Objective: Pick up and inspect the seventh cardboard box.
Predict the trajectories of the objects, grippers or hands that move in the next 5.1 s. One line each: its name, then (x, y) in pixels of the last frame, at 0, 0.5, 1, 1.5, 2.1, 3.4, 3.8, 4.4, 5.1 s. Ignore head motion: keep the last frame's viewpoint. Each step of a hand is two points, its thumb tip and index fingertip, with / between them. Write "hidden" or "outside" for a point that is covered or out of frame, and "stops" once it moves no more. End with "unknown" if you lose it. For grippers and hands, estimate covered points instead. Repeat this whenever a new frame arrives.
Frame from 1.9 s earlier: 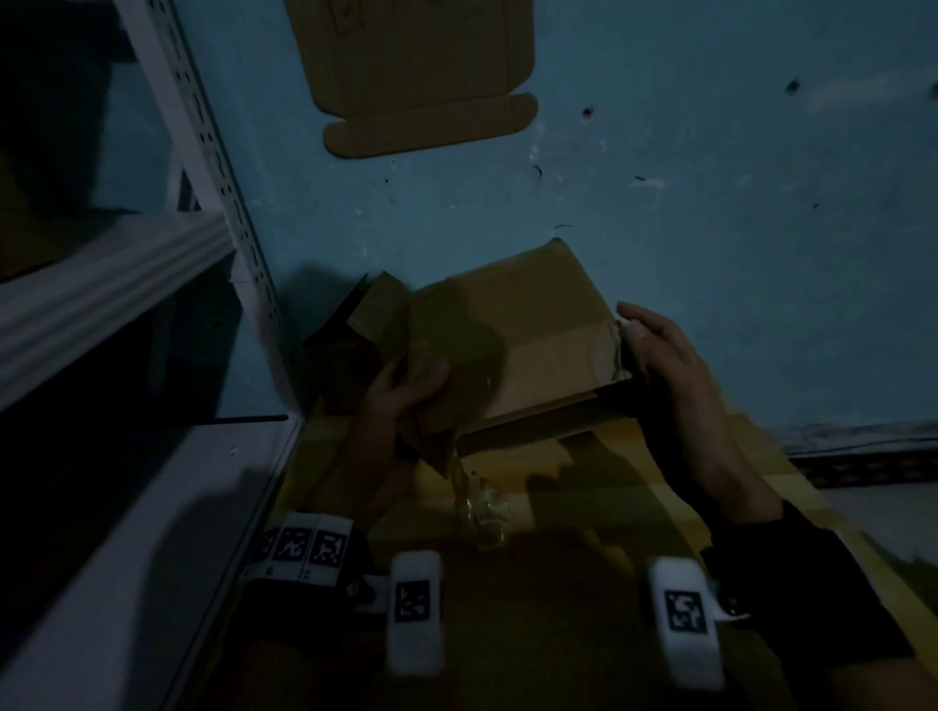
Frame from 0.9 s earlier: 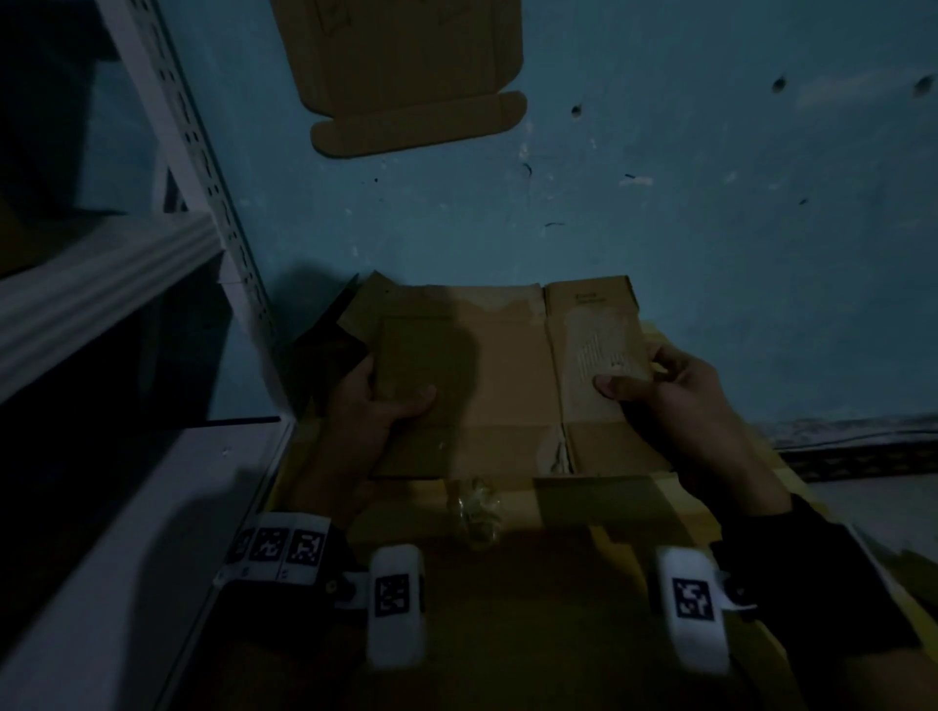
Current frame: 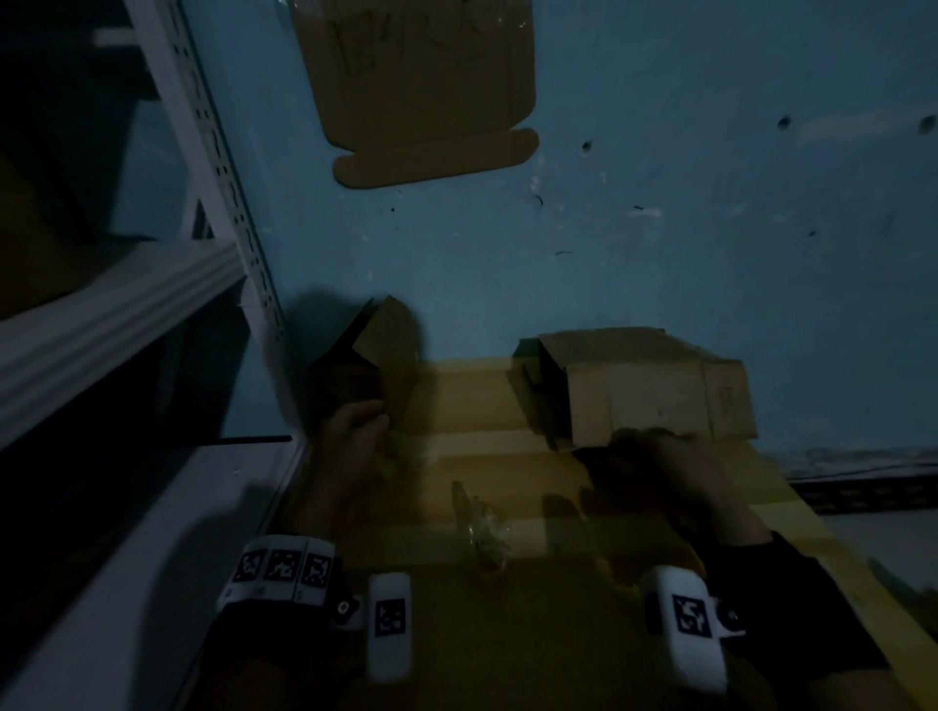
worn open-ended cardboard box: (642, 388) (639, 387) (599, 386) (591, 379) (606, 375) stops
small plain brown cardboard box: (366, 359) (366, 359) (366, 359) (366, 359) (366, 359) (360, 301) (474, 341) (486, 398) (442, 445)
left hand: (377, 416)/(382, 403) (407, 433)/(397, 420) (409, 432)/(399, 417) (391, 419)/(389, 405) (406, 467)/(389, 450) (352, 315)/(270, 330) (402, 363)/(409, 366) (434, 396)/(424, 392) (375, 474)/(396, 391)
right hand: (616, 417)/(625, 423) (642, 425)/(637, 442) (612, 436)/(622, 425) (596, 435)/(610, 394) (608, 402)/(603, 403) (601, 408)/(603, 395) (595, 382)/(565, 387) (561, 430)/(568, 391) (548, 451)/(540, 367)

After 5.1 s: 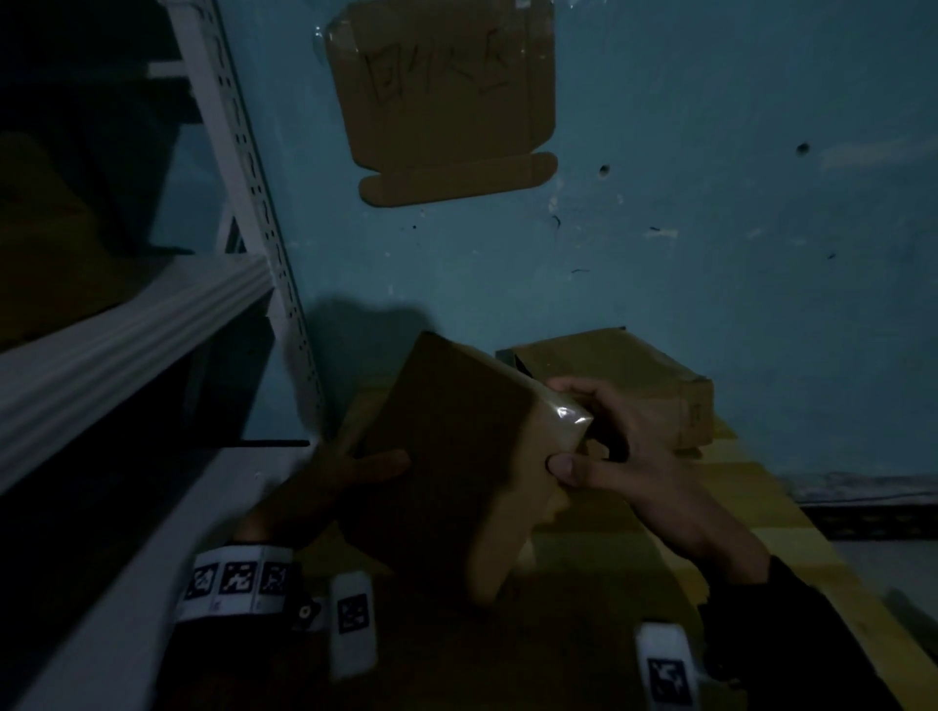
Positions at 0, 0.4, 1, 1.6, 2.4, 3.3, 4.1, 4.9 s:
small plain brown cardboard box: (457, 462) (429, 435) (355, 373) (368, 388) (413, 402) (465, 429) (489, 432) (468, 430)
crumpled wad of clear tape: (496, 550) (496, 550) (525, 459) hidden hidden hidden hidden hidden
left hand: (395, 487)/(414, 407) (405, 413)/(403, 382) (320, 374)/(348, 373) (341, 371)/(349, 365) (366, 387)/(375, 375) (447, 411)/(421, 395) (481, 428)/(438, 393) (460, 418)/(418, 393)
right hand: (557, 471)/(552, 389) (572, 407)/(564, 377) (509, 470)/(509, 475) (422, 521)/(424, 495) (458, 483)/(466, 448) (492, 507)/(501, 450) (513, 499)/(521, 455) (511, 513)/(503, 460)

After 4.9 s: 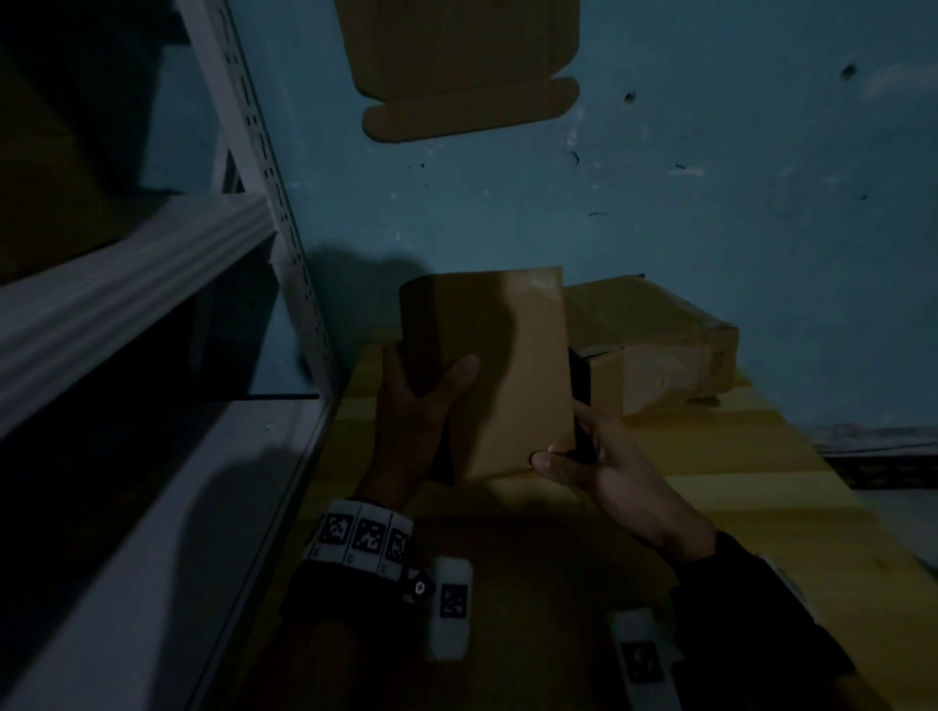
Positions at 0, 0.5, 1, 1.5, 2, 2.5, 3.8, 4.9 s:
small plain brown cardboard box: (490, 372) (492, 372) (488, 377) (478, 374) (477, 382) (480, 381) (475, 369) (461, 366)
left hand: (483, 358)/(438, 334) (476, 353)/(442, 332) (467, 351)/(440, 337) (458, 348)/(430, 342) (448, 342)/(436, 348) (453, 339)/(438, 342) (447, 334)/(432, 337) (453, 348)/(417, 324)
right hand: (534, 454)/(525, 403) (517, 444)/(519, 404) (527, 468)/(515, 419) (496, 472)/(499, 417) (507, 480)/(506, 456) (502, 451)/(497, 443) (516, 440)/(501, 433) (528, 445)/(523, 463)

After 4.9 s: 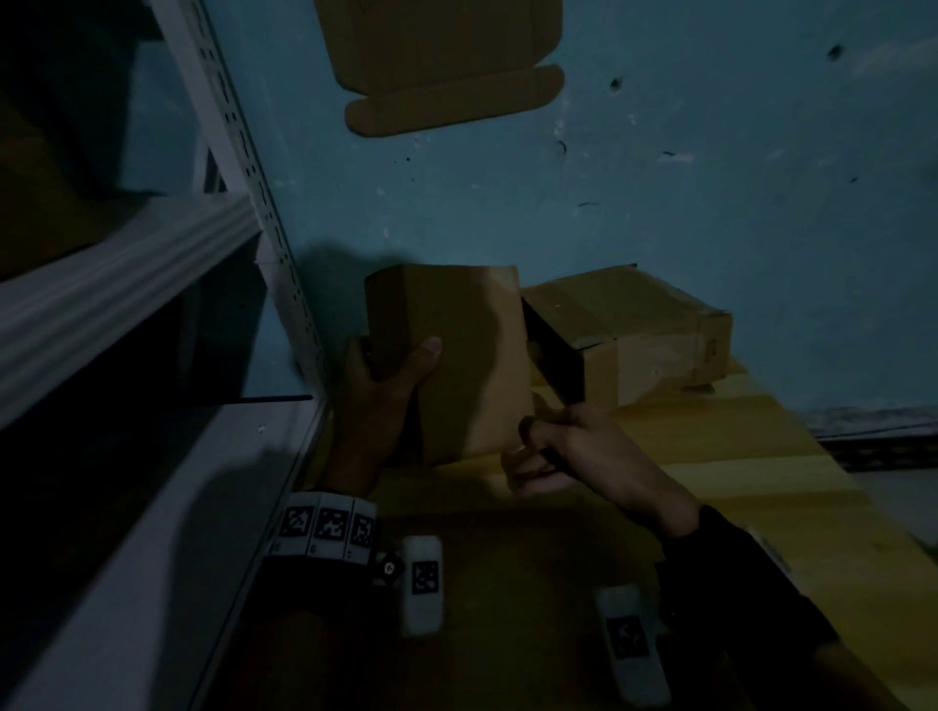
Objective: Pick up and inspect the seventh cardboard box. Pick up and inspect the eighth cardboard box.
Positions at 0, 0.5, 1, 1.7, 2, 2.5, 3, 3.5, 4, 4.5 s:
small plain brown cardboard box: (451, 361) (477, 363) (471, 358) (447, 362) (453, 401) (460, 435) (461, 448) (447, 403) (444, 380) (417, 354)
strip of clear tape: hidden hidden hidden hidden hidden hidden hidden (544, 481) (504, 458) (512, 443)
left hand: (441, 342)/(405, 320) (478, 350)/(422, 325) (473, 345)/(417, 324) (430, 336)/(423, 345) (441, 379)/(441, 383) (430, 413)/(441, 412) (424, 413)/(437, 427) (410, 412)/(423, 423) (459, 402)/(389, 350) (406, 379)/(410, 357)
right hand: (522, 439)/(517, 458) (535, 438)/(529, 459) (538, 427)/(534, 455) (513, 434)/(517, 465) (506, 476)/(525, 509) (513, 517)/(536, 550) (527, 512)/(574, 546) (550, 461)/(549, 472) (514, 454)/(534, 438) (546, 426)/(559, 433)

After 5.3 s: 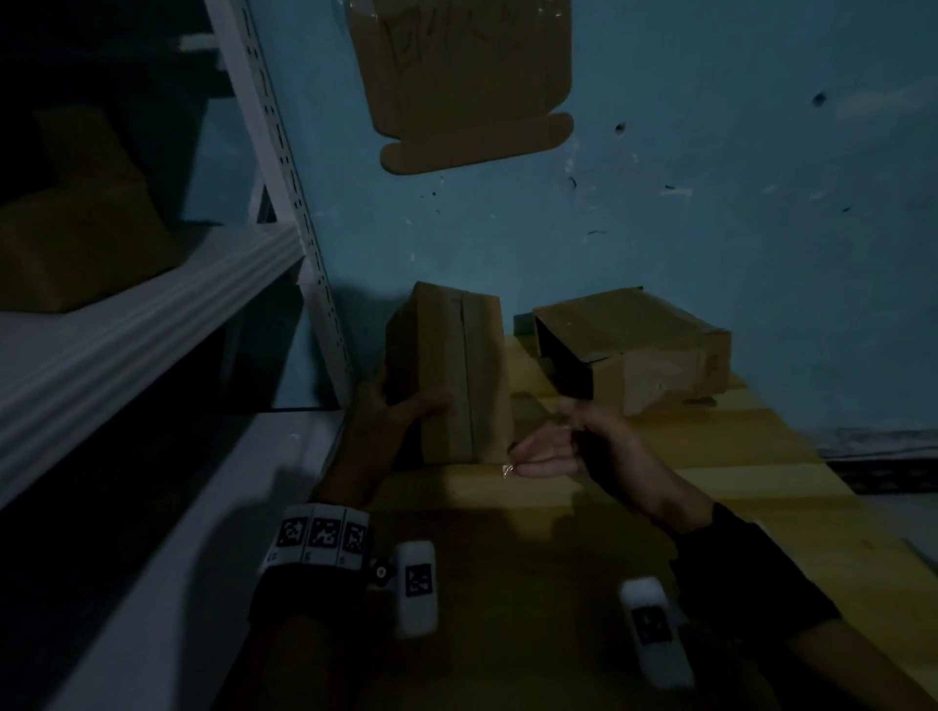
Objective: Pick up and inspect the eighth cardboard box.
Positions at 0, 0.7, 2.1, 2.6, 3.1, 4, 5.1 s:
small plain brown cardboard box: (451, 375) (447, 364) (351, 345) (365, 355) (383, 360) (485, 381) (503, 390)
strip of clear tape: (510, 466) (532, 428) (474, 411) (469, 404) (484, 422) hidden hidden
left hand: (462, 388)/(426, 348) (439, 373)/(434, 365) (305, 343)/(349, 325) (326, 348)/(361, 336) (355, 350)/(378, 346) (514, 453)/(439, 318) (521, 438)/(460, 340)
right hand: (543, 410)/(518, 454) (546, 427)/(573, 426) (492, 441)/(513, 408) (492, 406)/(483, 411) (479, 435)/(496, 448) (552, 342)/(548, 341) (558, 361)/(552, 327)

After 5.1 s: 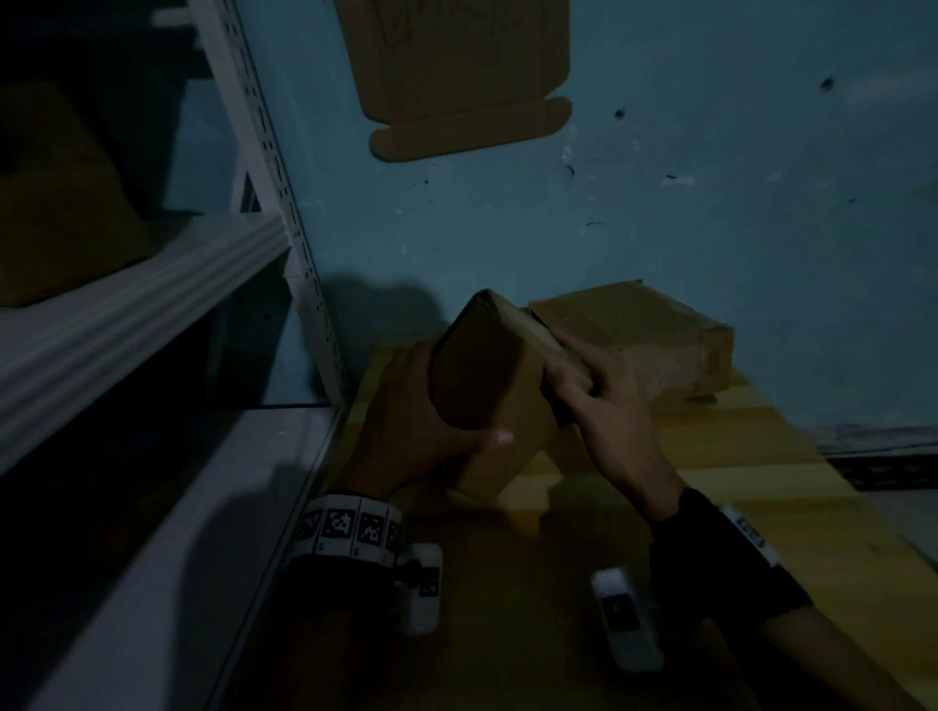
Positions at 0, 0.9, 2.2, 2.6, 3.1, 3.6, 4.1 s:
right hand: (553, 358)/(548, 322) (548, 363)/(549, 322) (545, 374)/(544, 326) (551, 372)/(544, 327) (543, 361)/(550, 320) (558, 367)/(549, 336) (567, 382)/(553, 334)

